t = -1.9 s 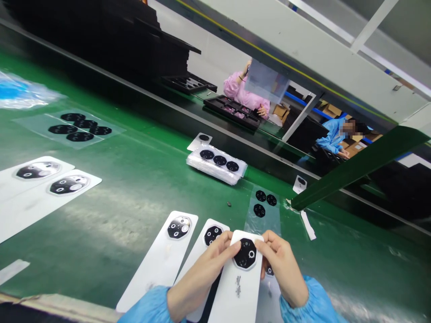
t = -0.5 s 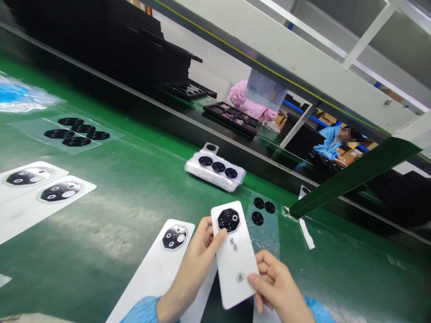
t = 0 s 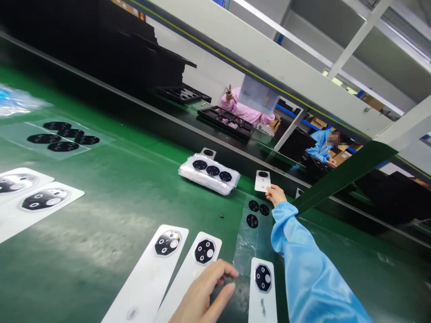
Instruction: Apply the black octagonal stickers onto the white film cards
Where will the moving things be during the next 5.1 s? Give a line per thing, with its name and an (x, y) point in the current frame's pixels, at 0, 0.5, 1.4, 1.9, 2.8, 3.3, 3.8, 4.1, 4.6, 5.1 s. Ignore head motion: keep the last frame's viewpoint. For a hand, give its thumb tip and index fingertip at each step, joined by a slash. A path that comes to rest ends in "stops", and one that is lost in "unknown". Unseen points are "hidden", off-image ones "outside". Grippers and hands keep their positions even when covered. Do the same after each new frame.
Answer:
white film card with black octagon: (263, 181) (281, 214) stops
small black sticker cutout: (222, 215) (224, 227) (229, 257) (237, 276) (234, 273) (233, 276) (234, 276) (230, 269) (230, 274) (227, 269)
left hand: (233, 282)/(237, 279) (231, 278)/(234, 282) (218, 261)/(234, 257) (230, 278)/(238, 282) (235, 273)/(235, 285) (233, 275)/(231, 289) (233, 275)/(234, 292) (230, 271)/(230, 283) (228, 275)/(228, 282) (224, 268)/(224, 277)
right hand: (266, 183)/(266, 183) (224, 215)/(223, 217) (229, 251)/(226, 272) (243, 264)/(238, 279) (237, 266)/(237, 285) (235, 270)/(235, 284) (236, 268)/(233, 285) (237, 266)/(228, 279) (234, 267)/(229, 282) (231, 265)/(224, 279)

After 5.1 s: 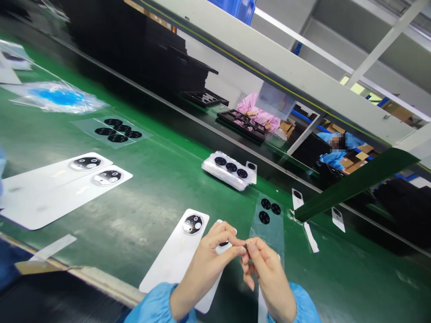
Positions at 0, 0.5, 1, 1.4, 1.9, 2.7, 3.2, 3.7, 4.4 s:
small black sticker cutout: (245, 247) (244, 243) (242, 241) (241, 242) (237, 232) (257, 255) (259, 255) (258, 259) (255, 251)
left hand: (243, 246)/(243, 253) (242, 243)/(242, 251) (240, 242)/(239, 253) (240, 242)/(238, 252) (235, 229)/(230, 234) (259, 246)/(258, 255) (262, 258)/(259, 258) (260, 262)/(257, 261) (254, 254)/(257, 251)
right hand: (250, 242)/(242, 256) (248, 238)/(242, 253) (246, 237)/(240, 254) (244, 237)/(241, 253) (259, 230)/(240, 235) (262, 248)/(260, 264) (258, 250)/(260, 266) (255, 255)/(257, 268) (256, 254)/(255, 264)

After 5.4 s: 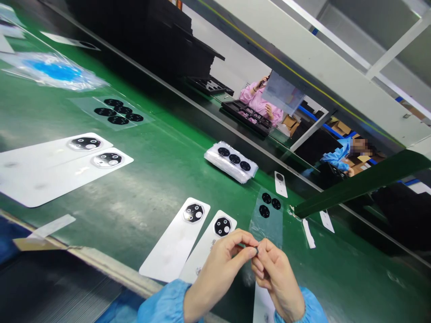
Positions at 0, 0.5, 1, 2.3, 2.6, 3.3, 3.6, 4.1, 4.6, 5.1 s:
small black sticker cutout: (257, 249) (255, 253) (254, 249) (252, 246) (252, 245) (249, 236) (246, 232) hidden hidden hidden
left hand: (256, 250)/(258, 250) (256, 253)/(257, 251) (256, 249)/(256, 249) (256, 249)/(251, 250) (255, 244)/(251, 251) (253, 235)/(252, 241) (244, 229)/(242, 229) (254, 270)/(248, 281) (248, 261)/(251, 268) (246, 259)/(249, 266)
right hand: (259, 246)/(260, 261) (255, 248)/(259, 264) (254, 244)/(255, 259) (251, 244)/(255, 260) (252, 241)/(255, 258) (257, 234)/(251, 250) (265, 234)/(257, 238) (292, 269)/(288, 271) (287, 256)/(279, 251) (281, 247)/(279, 252)

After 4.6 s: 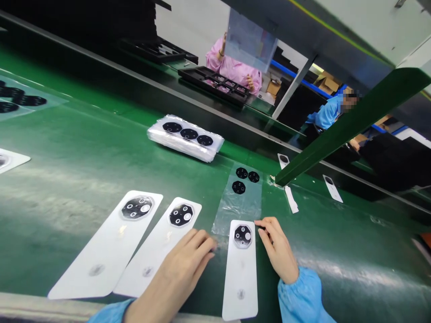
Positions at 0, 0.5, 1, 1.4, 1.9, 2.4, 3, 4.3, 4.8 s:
white film card with black octagon: (241, 267) (241, 267) (241, 267) (244, 271) (199, 271) (180, 268) (181, 267) (184, 258) (185, 257)
left hand: (210, 248)/(216, 254) (205, 248)/(214, 252) (232, 298)/(240, 281) (226, 284)/(235, 267) (187, 271)/(199, 241) (157, 263)/(172, 237) (160, 261)/(177, 235) (162, 249)/(178, 224) (163, 246)/(178, 222)
right hand: (262, 230)/(254, 227) (256, 222)/(254, 227) (255, 221)/(255, 228) (258, 221)/(261, 225) (243, 194)/(240, 193) (241, 195)/(242, 185) (241, 195)/(241, 184) (237, 195)/(238, 185) (237, 193)/(242, 185)

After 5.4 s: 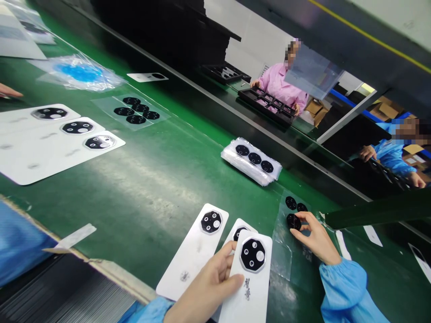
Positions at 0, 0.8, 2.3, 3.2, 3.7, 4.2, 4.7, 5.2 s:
white film card with black octagon: (248, 284) (248, 285) (248, 286) (248, 287) (246, 288) (245, 290) (245, 294) (245, 294)
black octagonal sticker: (294, 223) (297, 222) (255, 256) (255, 257) (253, 258) (254, 261) stops
left hand: (253, 277)/(253, 250) (253, 280)/(253, 251) (250, 279)/(250, 243) (250, 280)/(252, 244) (243, 274)/(246, 238) (246, 255)/(242, 237) (248, 257)/(249, 241) (250, 259)/(252, 236)
right hand: (293, 228)/(294, 217) (295, 227)/(297, 218) (264, 268)/(256, 248) (265, 269)/(255, 249) (263, 268)/(251, 248) (261, 273)/(254, 253) (261, 274)/(254, 257) (260, 277)/(255, 258)

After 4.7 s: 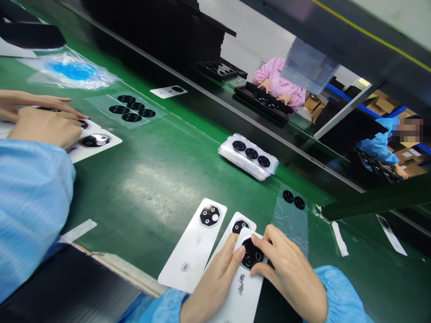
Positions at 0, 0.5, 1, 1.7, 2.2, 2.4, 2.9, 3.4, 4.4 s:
white film card with black octagon: (243, 281) (243, 281) (242, 280) (246, 282) (247, 287) (247, 287) (252, 291) (257, 304) (265, 283)
black octagonal sticker: (252, 253) (252, 253) (251, 252) (255, 254) (255, 256) (256, 256) (260, 259) (260, 273) (260, 244)
left hand: (246, 247)/(247, 232) (248, 248)/(249, 228) (245, 246)/(242, 231) (255, 249)/(255, 242) (266, 271)/(263, 249) (265, 269)/(263, 247) (263, 266)/(264, 245) (267, 247)/(249, 259) (270, 257)/(265, 237)
right hand: (259, 263)/(252, 247) (257, 266)/(253, 248) (257, 261)/(253, 237) (272, 243)/(266, 253) (274, 246)/(271, 259) (275, 246)/(271, 258) (271, 252)/(267, 246) (272, 254)/(266, 255) (282, 291)/(272, 282)

